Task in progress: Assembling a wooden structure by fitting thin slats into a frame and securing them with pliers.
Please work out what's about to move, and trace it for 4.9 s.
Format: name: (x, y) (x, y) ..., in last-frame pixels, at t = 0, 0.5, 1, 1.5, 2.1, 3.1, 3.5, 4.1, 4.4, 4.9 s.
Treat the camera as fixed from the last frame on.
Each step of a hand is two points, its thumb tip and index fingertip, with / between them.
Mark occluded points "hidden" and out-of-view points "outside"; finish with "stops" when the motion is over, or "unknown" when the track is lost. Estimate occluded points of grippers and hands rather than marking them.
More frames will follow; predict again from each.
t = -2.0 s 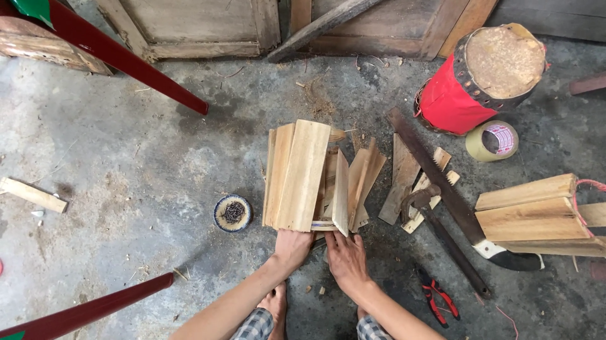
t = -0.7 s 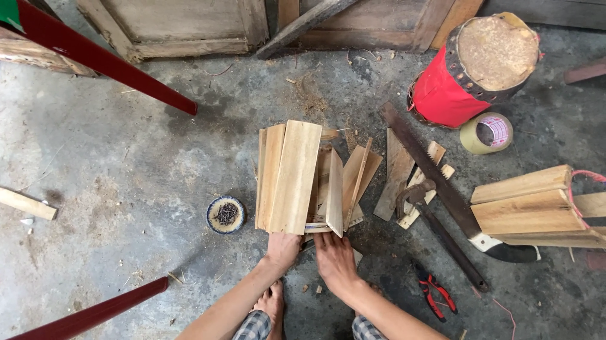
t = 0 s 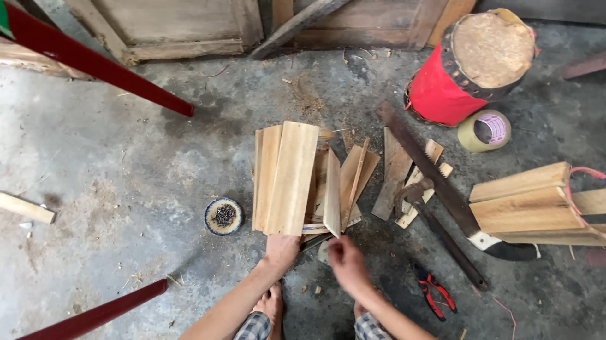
loose wooden slat: (357, 176) (357, 176) (370, 180) (362, 182) stops
left hand: (296, 239)/(298, 228) (301, 234)/(302, 225) (301, 225)/(303, 214) (298, 226)/(296, 206) (294, 235)/(295, 225) (292, 245)/(297, 224) (277, 286)/(272, 276) (216, 208)/(215, 204) (210, 211)/(208, 207) (213, 211)/(212, 208)
right hand: (330, 255)/(328, 245) (365, 199)/(368, 203) (365, 193)/(368, 195) (339, 252)/(338, 236) (318, 246)/(315, 238) (317, 246)/(313, 226) (317, 241)/(310, 220) stops

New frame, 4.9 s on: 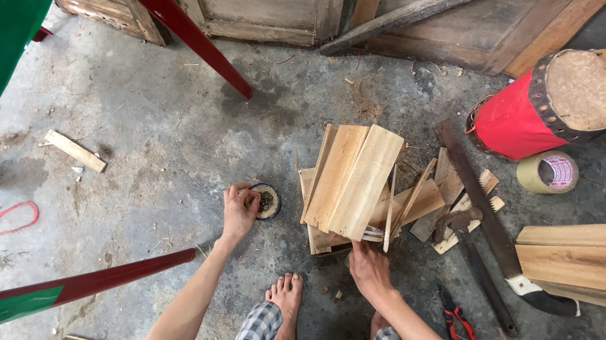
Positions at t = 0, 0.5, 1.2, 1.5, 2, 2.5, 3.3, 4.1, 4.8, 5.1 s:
left hand: (257, 201)/(257, 197) (260, 202)/(262, 200) (330, 251)/(330, 243) (333, 240)/(333, 222) (337, 232)/(342, 248) (337, 234)/(337, 240) (335, 232)/(333, 230) (337, 232)/(335, 231) (341, 234)/(340, 233) (342, 235)/(336, 227)
right hand: (356, 254)/(353, 228) (357, 256)/(352, 227) (356, 258)/(351, 235) (357, 262)/(352, 233) (355, 259)/(350, 236) (356, 258)/(349, 237) (358, 260)/(351, 237) (359, 263)/(353, 237) (364, 263)/(355, 238) (445, 322)/(476, 305)

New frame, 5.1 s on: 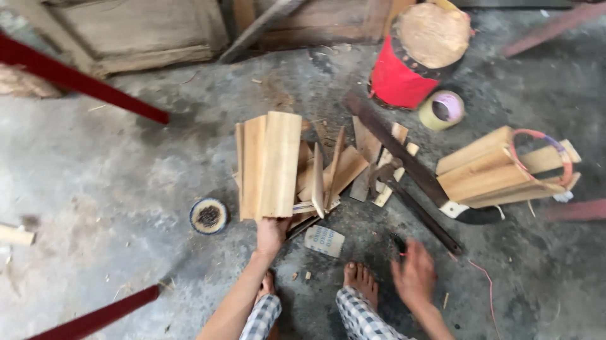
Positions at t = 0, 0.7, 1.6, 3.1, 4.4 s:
red-handled pliers: (401, 248) (306, 243) (295, 229) (298, 225) (297, 224)
left hand: (289, 220)/(283, 214) (284, 218)/(278, 204) (284, 217)/(278, 204) (284, 216)/(280, 204) (271, 208)/(248, 200)
right hand: (393, 262)/(412, 239) (311, 265)/(317, 232) (295, 243)/(304, 216) (297, 237)/(307, 209) (298, 236)/(308, 209)

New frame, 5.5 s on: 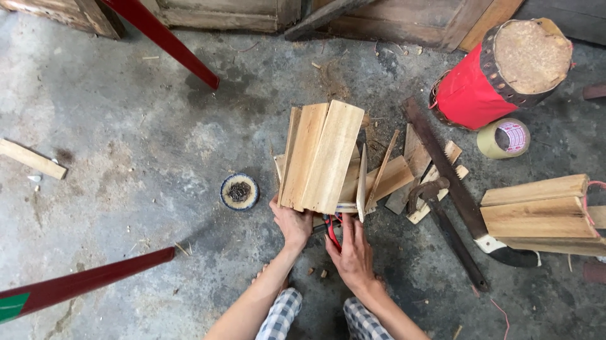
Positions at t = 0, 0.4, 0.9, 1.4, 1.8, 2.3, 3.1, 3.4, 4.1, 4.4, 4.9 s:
left hand: (309, 208)/(289, 189) (310, 208)/(287, 190) (310, 209)/(287, 190) (310, 209)/(277, 193) (316, 223)/(310, 218) (316, 219)/(316, 210) (314, 217)/(322, 229) (314, 222)/(319, 220) (315, 228)/(319, 223) (305, 234)/(313, 222) (309, 224)/(311, 217)
right hand: (327, 238)/(343, 211) (331, 238)/(351, 213) stops

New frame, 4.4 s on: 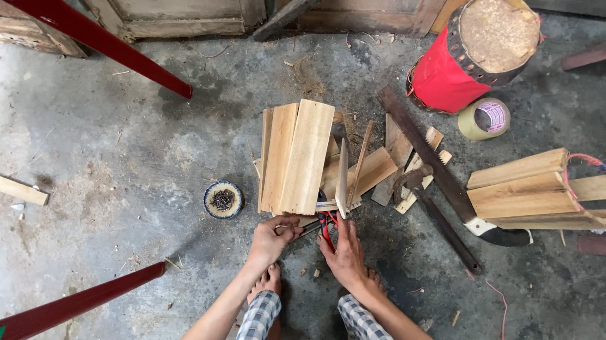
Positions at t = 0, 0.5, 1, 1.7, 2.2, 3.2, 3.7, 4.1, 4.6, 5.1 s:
left hand: (289, 235)/(297, 222) (293, 224)/(295, 216) (300, 217)/(308, 219) (298, 215)/(302, 206) (300, 216)/(300, 208) (298, 214)/(299, 203) (296, 214)/(296, 206) (296, 215)/(295, 209) (297, 214)/(297, 205) (300, 214)/(298, 205)

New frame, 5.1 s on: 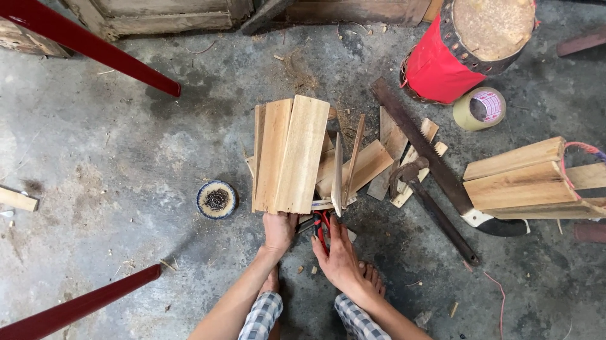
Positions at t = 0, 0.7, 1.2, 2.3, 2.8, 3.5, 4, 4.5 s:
left hand: (295, 212)/(292, 203) (298, 212)/(294, 205) (298, 214)/(293, 205) (298, 215)/(292, 200) (299, 213)/(293, 195) (285, 206)/(272, 204) stops

